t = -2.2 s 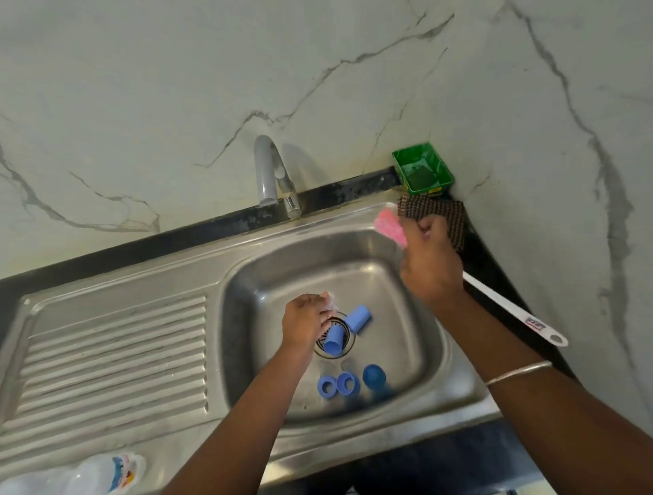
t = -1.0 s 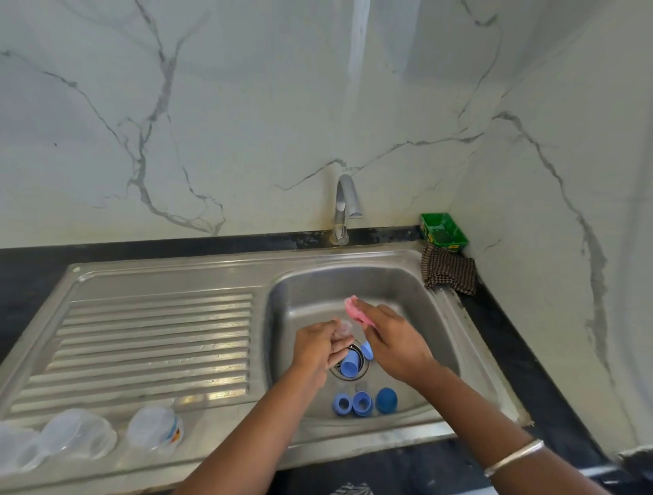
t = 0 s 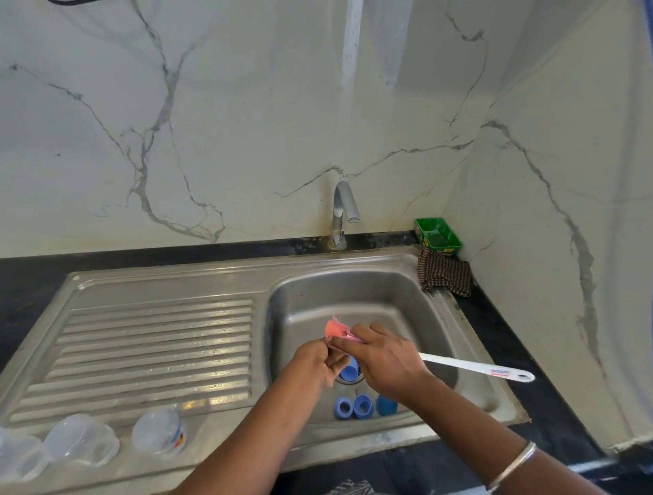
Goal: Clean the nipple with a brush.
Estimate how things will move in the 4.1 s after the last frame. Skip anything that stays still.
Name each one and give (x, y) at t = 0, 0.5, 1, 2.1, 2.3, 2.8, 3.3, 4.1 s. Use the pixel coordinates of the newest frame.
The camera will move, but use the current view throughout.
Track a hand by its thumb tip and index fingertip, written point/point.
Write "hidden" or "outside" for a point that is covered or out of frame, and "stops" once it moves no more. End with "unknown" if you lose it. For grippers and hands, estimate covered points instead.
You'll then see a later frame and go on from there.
pink sponge bottle brush with white handle: (345, 334) (359, 319) (357, 341) (361, 335) (368, 330) (362, 336) (376, 328) (386, 330)
clear silicone bottle nipple: (332, 342) (337, 345) (339, 346) (344, 339) (344, 339) (340, 330) (329, 330) (361, 320)
left hand: (337, 348)/(345, 344) (328, 342)/(335, 345) (335, 334)/(340, 340) (347, 337)/(353, 342) (345, 337)/(353, 345) (339, 332)/(347, 320) (330, 339)/(330, 326) (360, 323)/(370, 317)
right hand: (363, 362)/(332, 341) (370, 334)/(347, 313) (372, 356)/(349, 337) (366, 344)/(349, 330) (381, 338)/(361, 329) (362, 344)/(350, 327) (377, 334)/(370, 317) (377, 340)/(367, 316)

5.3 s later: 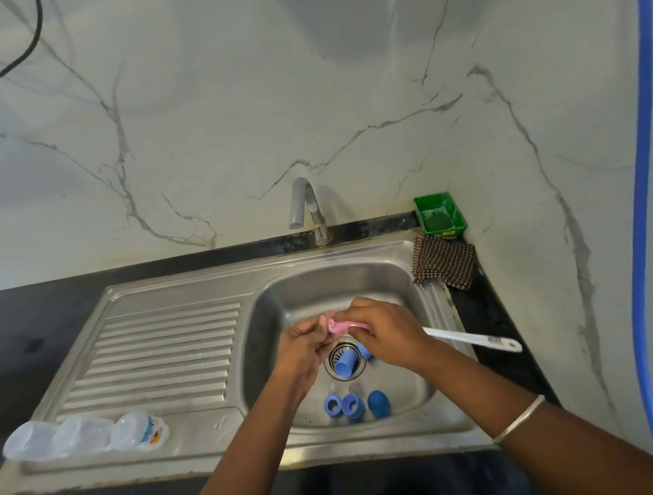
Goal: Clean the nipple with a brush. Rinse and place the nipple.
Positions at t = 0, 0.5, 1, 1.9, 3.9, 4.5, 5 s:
pink sponge bottle brush with white handle: (347, 327) (352, 318) (344, 305) (443, 254) (461, 267) stops
clear silicone bottle nipple: (329, 325) (330, 314) (327, 325) (350, 328) (315, 268) (318, 276) (315, 278)
left hand: (328, 321)/(336, 315) (334, 319)/(328, 305) (326, 335)/(330, 324) (351, 325)/(351, 319) (316, 274)/(313, 267) (315, 273)/(317, 274) (306, 285)/(309, 285)
right hand: (347, 326)/(331, 312) (337, 307)/(331, 313) (336, 311)/(327, 298) (439, 280)/(443, 249) (309, 234)/(315, 232) (315, 269)/(314, 276) (318, 288)/(319, 280)

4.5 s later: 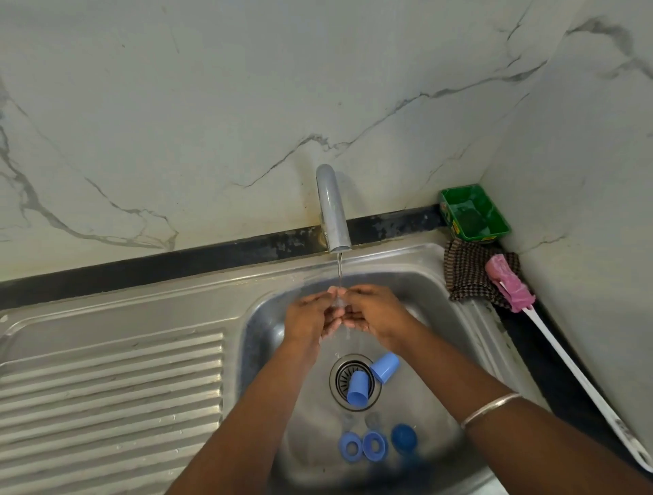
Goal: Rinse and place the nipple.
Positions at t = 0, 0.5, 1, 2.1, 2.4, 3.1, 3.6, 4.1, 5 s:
clear silicone bottle nipple: (339, 299) (335, 301) (333, 305) (341, 300) (343, 296) (331, 350) (353, 419) (359, 401) (206, 408)
left hand: (334, 294)/(337, 296) (321, 309)/(328, 311) (314, 311)/(325, 305) (357, 306)/(344, 293) (358, 303)/(350, 287) (323, 338)/(344, 351) (346, 408)/(366, 424) (337, 438)/(343, 442) (242, 448)/(237, 440)
right hand: (337, 291)/(334, 298) (341, 315)/(339, 304) (338, 310)/(338, 305) (330, 245)/(334, 240) (323, 243)/(331, 243) (341, 297)/(337, 314) (355, 413)/(355, 413) (357, 411)/(359, 399) (197, 411)/(208, 402)

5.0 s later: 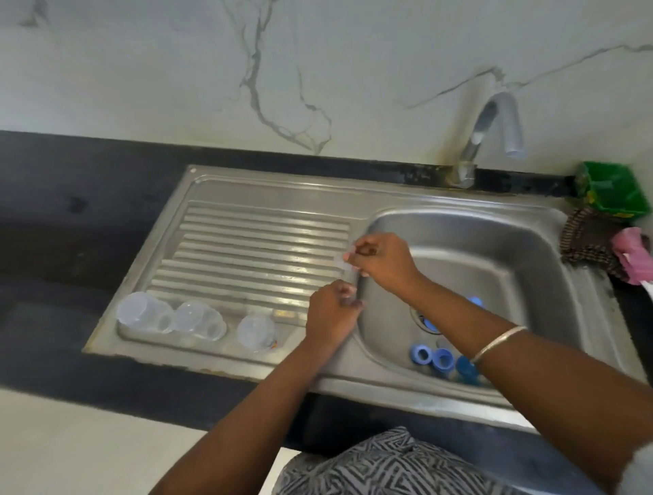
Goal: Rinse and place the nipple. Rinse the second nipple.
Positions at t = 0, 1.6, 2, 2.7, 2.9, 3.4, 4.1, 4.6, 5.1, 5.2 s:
clear silicone bottle nipple: (348, 260) (211, 268) stops
clear silicone bottle nipple: (422, 335) (422, 335) (422, 335) (422, 332) (422, 331) (427, 312) (449, 244) (463, 218) stops
left hand: (361, 302)/(357, 296) (344, 296)/(350, 292) (367, 294)/(371, 289) (399, 307)/(398, 302) (403, 310)/(399, 308) (422, 292)/(427, 311) (459, 241)/(449, 241) (473, 223)/(469, 217) (475, 225)/(470, 210) (475, 225)/(470, 210)
right hand: (344, 259)/(351, 257) (293, 247)/(294, 229) (437, 305)/(434, 301) (428, 332)/(425, 335) (431, 333)/(427, 337) (437, 308)/(436, 306) (490, 192)/(486, 190) (472, 171)/(463, 174) (465, 172)/(466, 184) (465, 171)/(463, 184)

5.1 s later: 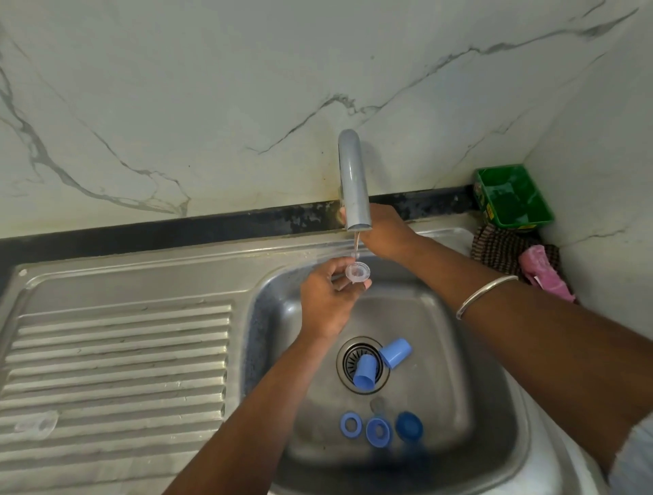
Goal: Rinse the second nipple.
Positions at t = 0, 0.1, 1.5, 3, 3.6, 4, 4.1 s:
clear silicone bottle nipple: (357, 272) (356, 272) (359, 285) (360, 292) (357, 298) (355, 335) (357, 343)
left hand: (367, 281)/(357, 264) (367, 280)/(357, 263) (353, 292)/(361, 284) (367, 290)/(366, 289) (364, 288)/(366, 300) (354, 325)/(370, 345) (356, 333)/(364, 348)
right hand: (345, 216)/(349, 230) (344, 214)/(348, 228) (362, 276)/(354, 284) (363, 278)/(358, 284) (343, 218)/(353, 210) (373, 268)/(377, 283) (393, 299)/(392, 307)

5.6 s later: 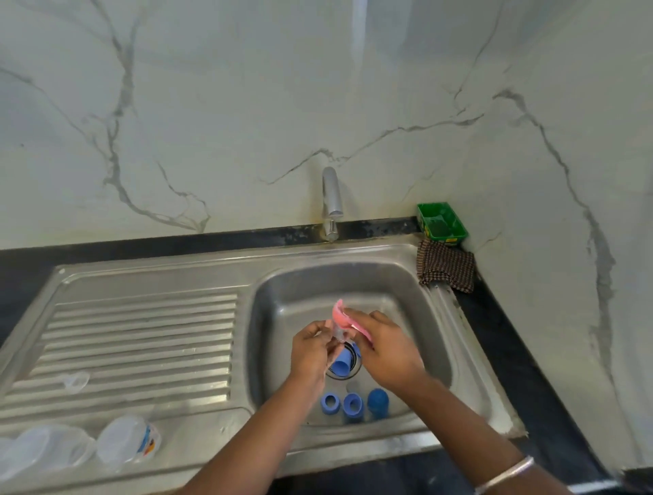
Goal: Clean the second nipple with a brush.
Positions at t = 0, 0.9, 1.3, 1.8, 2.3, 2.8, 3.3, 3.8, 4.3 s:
pink sponge bottle brush with white handle: (351, 322) (337, 342) (321, 341) (346, 334) (333, 350) (346, 343) (330, 347) (338, 340) (358, 338)
clear silicone bottle nipple: (337, 331) (318, 337) (306, 347) (314, 344) (314, 342) (314, 343) (325, 356) (326, 350) (315, 339)
left hand: (334, 330)/(340, 331) (316, 328)/(321, 336) (322, 327)/(327, 339) (313, 344)/(320, 349) (319, 335)/(323, 346) (311, 329)/(313, 341) (342, 369)/(329, 351) (338, 356)/(342, 350) (317, 348)/(318, 331)
right hand: (351, 330)/(343, 301) (336, 353)/(326, 324) (346, 379)/(311, 350) (352, 351)/(334, 324) (343, 370)/(323, 340) (348, 354)/(337, 328) (341, 351)/(321, 335) (356, 351)/(329, 328) (341, 343)/(344, 336)

